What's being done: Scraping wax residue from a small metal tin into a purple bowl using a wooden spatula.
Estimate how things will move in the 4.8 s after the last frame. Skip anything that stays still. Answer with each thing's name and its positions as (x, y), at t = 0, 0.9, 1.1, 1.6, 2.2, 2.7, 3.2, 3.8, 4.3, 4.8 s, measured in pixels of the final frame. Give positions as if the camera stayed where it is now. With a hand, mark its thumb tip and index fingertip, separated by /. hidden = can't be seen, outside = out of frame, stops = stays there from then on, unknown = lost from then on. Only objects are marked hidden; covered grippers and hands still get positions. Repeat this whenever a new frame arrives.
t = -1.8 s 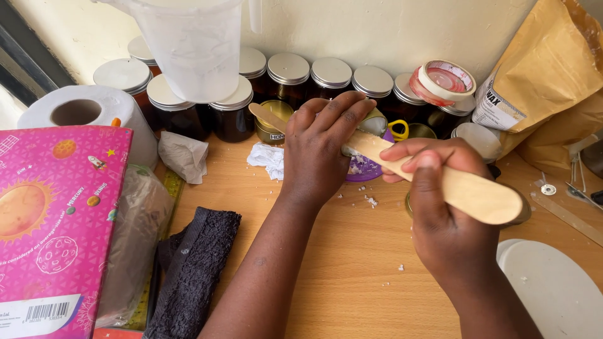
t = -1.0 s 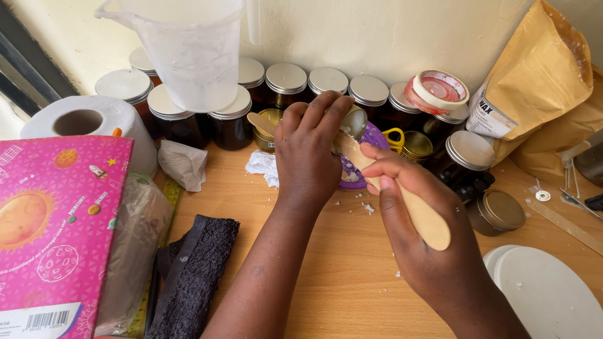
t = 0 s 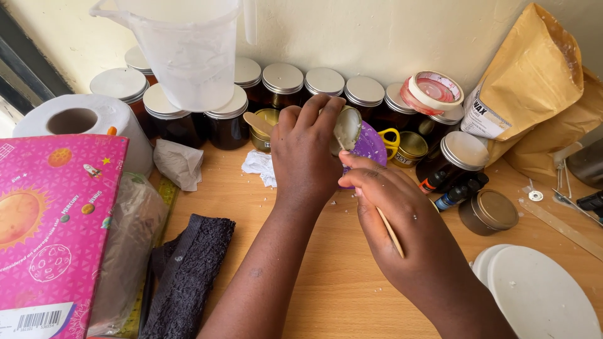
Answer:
small gold metal tin of wax: (342, 129) (340, 128) (339, 126) (331, 127) (346, 128) (363, 138) (368, 136) (362, 136) (362, 135) (366, 144)
pale wooden spatula: (371, 200) (361, 191) (364, 189) (423, 171) (458, 156) (427, 177) (464, 168) (455, 177) (417, 185) (448, 163)
left hand: (338, 147)/(340, 100) (338, 149)/(333, 99) (335, 147)/(327, 97) (309, 151)/(325, 97) (326, 144)/(347, 97) (339, 149)/(370, 105) (342, 139)/(377, 101) (336, 147)/(373, 104) (333, 151)/(368, 105) (352, 142)/(382, 120)
right hand: (363, 196)/(341, 189) (372, 206)/(339, 193) (374, 208)/(341, 196) (412, 162)/(400, 158) (458, 138)/(458, 148) (407, 165)/(412, 170) (429, 154)/(443, 159) (427, 162)/(435, 166) (397, 179)/(403, 187) (417, 155)/(425, 159)

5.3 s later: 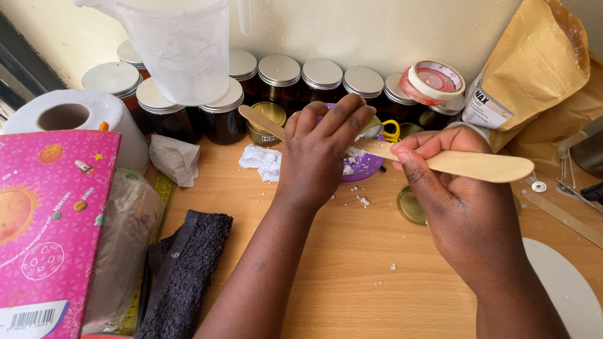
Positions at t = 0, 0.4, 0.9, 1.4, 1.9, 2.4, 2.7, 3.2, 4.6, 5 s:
small gold metal tin of wax: (362, 132) (357, 133) (364, 134) (348, 127) (331, 112) (321, 140) (240, 181) hidden (215, 172) (215, 172)
pale wooden spatula: (441, 159) (465, 148) (460, 153) (469, 153) (465, 151) (399, 167) (398, 179) (393, 178) (383, 173) (384, 172)
darker wooden spatula: (280, 133) (280, 133) (280, 133) (280, 133) (280, 133) (280, 133) (280, 133) (280, 133) (303, 162) (310, 170)
left hand: (351, 130)/(368, 108) (351, 133)/(368, 109) (352, 135)/(373, 111) (336, 133)/(359, 101) (318, 142)/(330, 85) (337, 162)/(298, 128) (255, 204)/(220, 177) (255, 183)/(208, 145) (308, 146)/(312, 155) (304, 154)/(316, 158)
right hand: (407, 151)/(416, 157) (437, 133)/(441, 141) (427, 138)/(435, 150) (440, 137)/(448, 141) (437, 136)/(441, 139) (399, 158)/(409, 151) (385, 173)/(404, 164) (395, 175)/(404, 170) (383, 178)/(393, 172) (383, 177)/(389, 172)

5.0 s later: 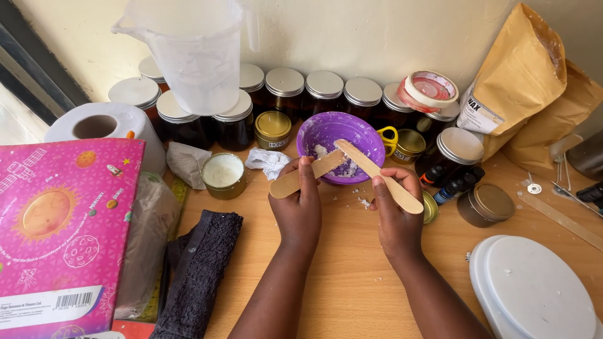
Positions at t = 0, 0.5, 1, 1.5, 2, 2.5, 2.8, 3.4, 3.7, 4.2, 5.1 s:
pale wooden spatula: (379, 175) (384, 173) (391, 169) (388, 177) (398, 189) (377, 163) (370, 166) (395, 181) (364, 174) (335, 188) (367, 171)
darker wooden spatula: (308, 173) (316, 160) (322, 157) (311, 155) (306, 152) (306, 155) (312, 160) (297, 152) (293, 153) (288, 149) (290, 148)
left hand: (303, 159)/(315, 162) (322, 145)/(329, 143) (334, 147)/(333, 145) (320, 139)/(324, 140) (308, 138)/(314, 140) (307, 138)/(319, 149) (314, 142)/(326, 151) (291, 136)/(303, 142) (286, 135)/(302, 143) (273, 136)/(290, 141) (273, 134)/(288, 140)
right hand: (378, 180)/(384, 175) (393, 175)/(391, 177) (402, 174)/(393, 169) (397, 183)/(387, 179) (412, 188)/(401, 187) (382, 176)/(380, 159) (382, 180)/(371, 165) (408, 196)/(396, 184) (377, 197)/(375, 165) (343, 211)/(334, 185) (373, 191)/(363, 166)

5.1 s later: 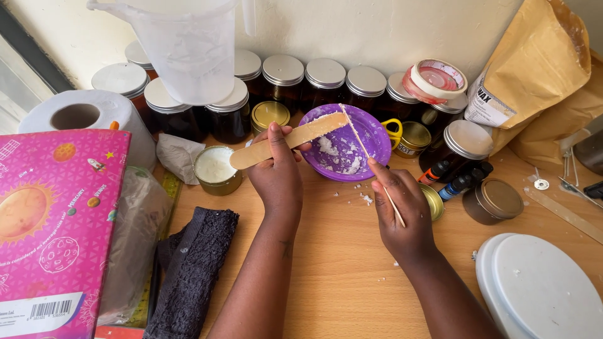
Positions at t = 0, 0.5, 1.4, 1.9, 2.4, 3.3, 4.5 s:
pale wooden spatula: (372, 165) (354, 181) (355, 171) (347, 181) (353, 177) (368, 173) (349, 181)
left hand: (272, 124)/(287, 131) (264, 128)/(277, 133) (279, 125)/(286, 132) (271, 124)/(289, 129) (263, 128)/(278, 132) (282, 132)/(298, 132) (288, 142)/(298, 140)
right hand: (378, 186)/(368, 159) (362, 201)/(349, 175) (364, 194)/(353, 166) (358, 205)/(349, 179) (363, 197)/(352, 171) (373, 198)/(370, 172) (355, 199)/(346, 176)

